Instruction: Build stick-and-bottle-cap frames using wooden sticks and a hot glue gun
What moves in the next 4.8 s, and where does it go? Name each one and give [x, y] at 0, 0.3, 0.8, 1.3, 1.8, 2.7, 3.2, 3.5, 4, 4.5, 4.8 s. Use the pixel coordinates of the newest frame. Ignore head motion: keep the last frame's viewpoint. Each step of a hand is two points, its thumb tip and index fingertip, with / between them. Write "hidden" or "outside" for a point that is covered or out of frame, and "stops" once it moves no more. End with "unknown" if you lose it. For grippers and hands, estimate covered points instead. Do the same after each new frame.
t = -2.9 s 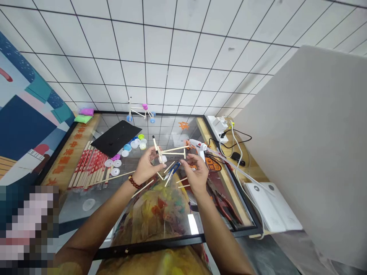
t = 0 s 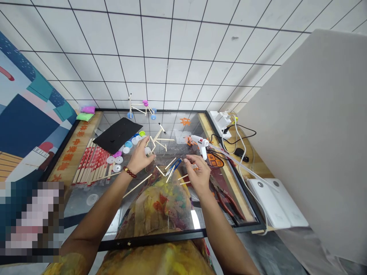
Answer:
wooden stick frame with one white bottle cap: [157, 141] [157, 141] [157, 138] [164, 141] [168, 145] [172, 150] [168, 147] [155, 140] [159, 141] [155, 145] [152, 149]
left hand: [154, 155]/[151, 137] [153, 153]/[151, 137] [155, 152]/[150, 135] [164, 157]/[154, 137] [165, 160]/[157, 140] [170, 165]/[164, 145] [166, 161]/[160, 143] [155, 154]/[149, 138] [161, 155]/[150, 141] [155, 161]/[148, 145] [146, 168]/[153, 148]
right hand: [186, 160]/[185, 158] [186, 160]/[186, 158] [183, 159]/[182, 157] [180, 151]/[182, 148] [184, 151]/[182, 151] [181, 152]/[178, 155] [177, 153]/[174, 154] [172, 159]/[171, 158] [171, 154]/[169, 151] [180, 153]/[180, 152] [181, 153]/[180, 151]

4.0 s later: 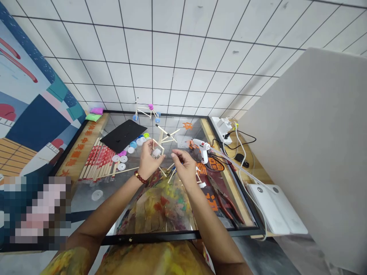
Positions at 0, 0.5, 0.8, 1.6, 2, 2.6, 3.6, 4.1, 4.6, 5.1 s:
wooden stick frame with one white bottle cap: [163, 142] [159, 147] [157, 149] [161, 155] [163, 157] [164, 157] [156, 141] [160, 144] stops
left hand: [165, 156]/[155, 142] [158, 161]/[152, 146] [151, 167]/[157, 148] [151, 161]/[160, 156] [157, 156]/[164, 160] [158, 154]/[160, 161] [153, 146]/[157, 143] [157, 149]/[161, 145] stops
right hand: [174, 155]/[173, 152] [183, 155]/[182, 154] [184, 154]/[183, 153] [157, 162]/[159, 165] [159, 163]/[166, 168] [160, 161]/[165, 166] [173, 158]/[173, 156] [174, 157]/[173, 161] [173, 158]/[173, 157] [175, 156]/[174, 162]

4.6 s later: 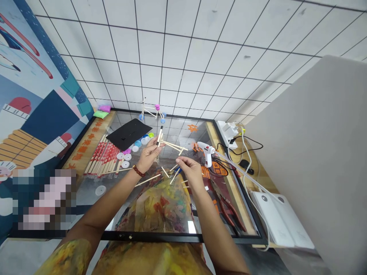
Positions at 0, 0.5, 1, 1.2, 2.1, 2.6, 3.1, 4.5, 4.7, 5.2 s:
wooden stick frame with one white bottle cap: [165, 144] [166, 145] [159, 143] [157, 142] [161, 148] [163, 152] stops
left hand: [161, 148]/[165, 145] [162, 150]/[166, 146] [155, 134]/[157, 143] [155, 136]/[157, 142] [159, 146]/[162, 147] [158, 151]/[157, 150] [158, 150]/[157, 143] [144, 137]/[141, 126] [139, 135]/[136, 125] [137, 137]/[138, 128]
right hand: [177, 159]/[176, 158] [179, 157]/[177, 163] [184, 159]/[182, 164] [184, 159]/[182, 165] [167, 154]/[168, 150] [166, 159]/[169, 155] [172, 150]/[171, 145] [170, 179]/[169, 182] [160, 194]/[163, 199] [179, 199]/[181, 204]

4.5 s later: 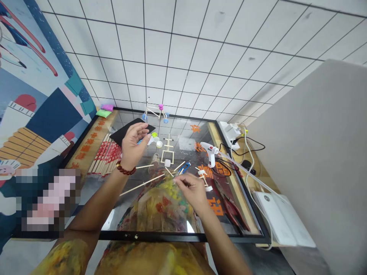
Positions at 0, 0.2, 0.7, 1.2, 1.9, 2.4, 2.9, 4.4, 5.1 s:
short wooden stick: [169, 172] [169, 172] [169, 172] [170, 171] [176, 171] [178, 151] [179, 135] [170, 140] [170, 141]
left hand: [151, 136]/[148, 126] [147, 134]/[144, 124] [145, 136]/[146, 128] [145, 151]/[146, 147] [175, 164]/[178, 166] [184, 178]/[184, 176] [161, 130]/[158, 130] [170, 133]/[172, 134] [170, 134]/[173, 133]
right hand: [176, 179]/[175, 182] [165, 194]/[169, 198] [184, 199]/[187, 204] [176, 180]/[174, 180] [179, 174]/[177, 176] [176, 186]/[172, 186] [181, 132]/[180, 134] [170, 133]/[170, 137] [170, 133]/[169, 138]

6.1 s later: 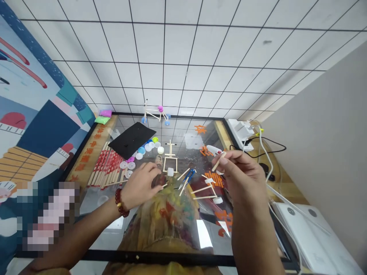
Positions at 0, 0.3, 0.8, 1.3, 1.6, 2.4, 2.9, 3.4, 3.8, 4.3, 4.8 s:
short wooden stick: [218, 162] [222, 172] [211, 179] [208, 182] [206, 182] [201, 182] [198, 186] [191, 207] [196, 221] [181, 197] [172, 188]
white hot glue gun: [214, 151] [214, 151] [214, 151] [214, 151] [214, 151] [214, 151] [214, 151] [214, 151] [214, 151] [218, 155] [229, 142]
left hand: [161, 183]/[161, 175] [146, 175]/[149, 173] [178, 171]/[163, 156] [161, 172]/[160, 151] [160, 171]/[160, 151] [169, 155]/[166, 146] [179, 175]/[180, 169] [191, 210]/[190, 213] [193, 224]/[198, 227] [179, 202]/[183, 203] [168, 191]/[173, 190]
right hand: [218, 157]/[220, 158] [224, 169]/[225, 169] [212, 176]/[211, 175] [208, 179]/[208, 179] [206, 180]/[205, 180] [202, 180]/[200, 179] [198, 182]/[197, 182] [193, 209]/[192, 210] [212, 218]/[205, 219] [216, 164]/[219, 159] [224, 147]/[222, 145]

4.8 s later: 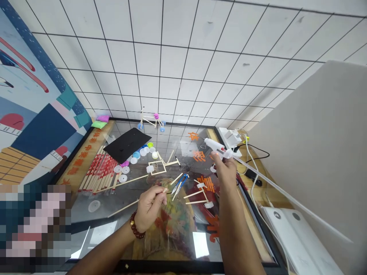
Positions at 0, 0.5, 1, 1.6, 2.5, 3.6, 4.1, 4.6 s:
short wooden stick: [165, 191] [151, 155] [156, 154] [156, 153] [139, 137] [153, 151] stops
white hot glue gun: [218, 148] [236, 132] [237, 132] [233, 133] [205, 145] [203, 140] [202, 150] [201, 152]
left hand: [161, 194]/[166, 194] [164, 162]/[154, 154] [165, 161]/[157, 153] [165, 160]/[160, 150] [139, 141]/[139, 140] [164, 163]/[158, 149] [164, 163]/[158, 150] [160, 157]/[156, 149]
right hand: [214, 152]/[213, 151] [227, 136]/[225, 138] [227, 136]/[225, 140] [223, 137]/[222, 139] [202, 150]/[198, 153] [200, 144]/[199, 144] [200, 153]/[201, 152] [205, 166]/[206, 166]

